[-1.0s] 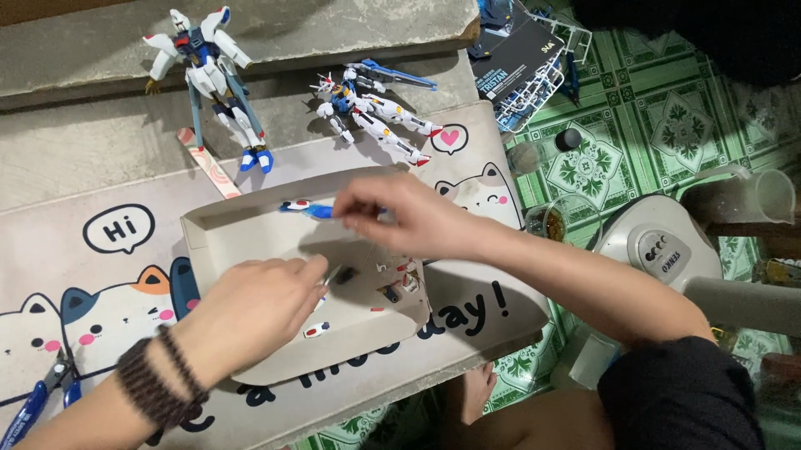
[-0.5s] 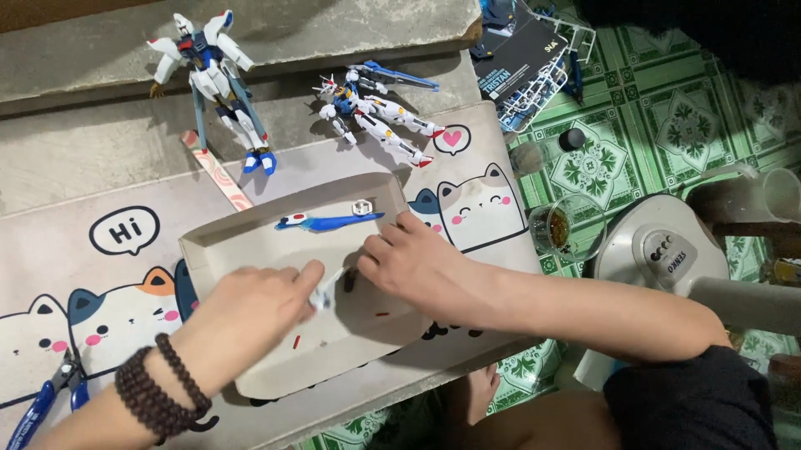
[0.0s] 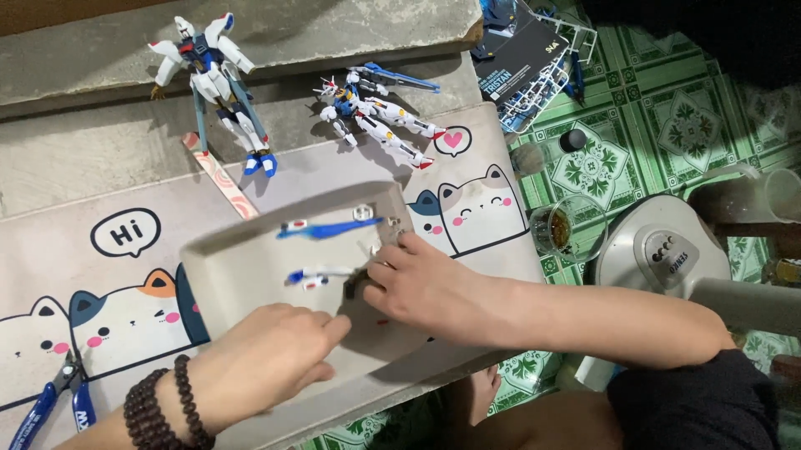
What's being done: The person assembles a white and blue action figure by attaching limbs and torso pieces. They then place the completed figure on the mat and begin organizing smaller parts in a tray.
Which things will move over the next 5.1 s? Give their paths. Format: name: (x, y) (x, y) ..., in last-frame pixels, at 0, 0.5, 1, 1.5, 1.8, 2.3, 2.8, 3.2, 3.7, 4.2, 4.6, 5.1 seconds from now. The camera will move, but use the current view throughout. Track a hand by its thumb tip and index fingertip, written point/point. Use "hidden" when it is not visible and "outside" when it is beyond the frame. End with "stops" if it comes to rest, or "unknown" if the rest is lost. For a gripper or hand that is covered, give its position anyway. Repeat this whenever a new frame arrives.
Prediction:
long translucent blue model piece: (329, 230) (329, 230) (329, 230) (329, 230) (329, 230) (329, 252) (306, 245) (265, 243) stops
white and blue model rifle: (319, 275) (319, 263) (317, 274) (319, 269) (326, 270) (326, 270) (313, 266) (303, 262) (305, 257) (301, 250) (300, 251) hidden
white hexagonal model part: (401, 271) (401, 271) (401, 271) (401, 271) (401, 271) (401, 271) (401, 271) (401, 271) (377, 254) (361, 243) stops
left hand: (323, 374)/(324, 346) (271, 310)/(296, 278) (299, 320)/(307, 302) (289, 309)/(307, 287) (309, 279)/(309, 229) (281, 261)/(308, 243) (347, 326)/(367, 273) (356, 332)/(369, 279) (363, 312)/(363, 267) (366, 307)/(366, 261) (371, 299)/(369, 254) (357, 285)/(346, 212)
right hand: (395, 304)/(386, 293) (384, 272)/(379, 266) (389, 275)/(382, 268) (383, 271)/(378, 265) (376, 227)/(377, 221) (400, 228)/(425, 231) (393, 220)/(416, 238) stops

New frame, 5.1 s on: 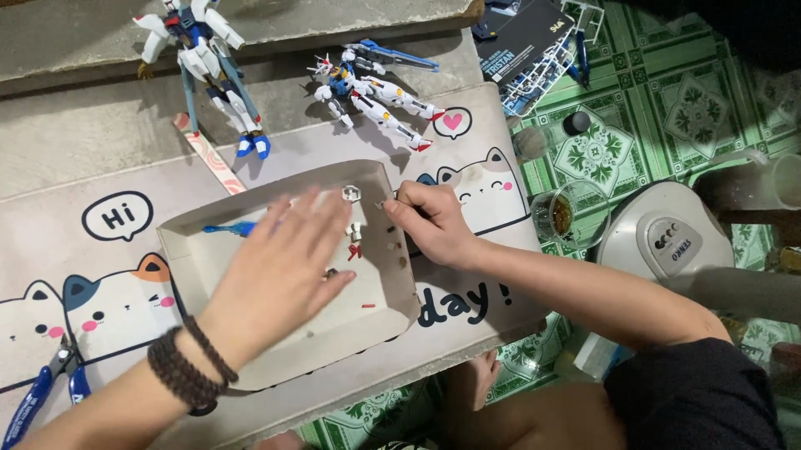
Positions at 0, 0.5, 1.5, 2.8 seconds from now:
white hexagonal model part: (355, 231) (347, 238) (330, 250) (318, 234)
white hexagonal model part: (352, 194) (373, 218) stops
left hand: (356, 273)/(344, 198) (335, 311)/(359, 235) (324, 257)/(326, 231) (310, 237)/(337, 225)

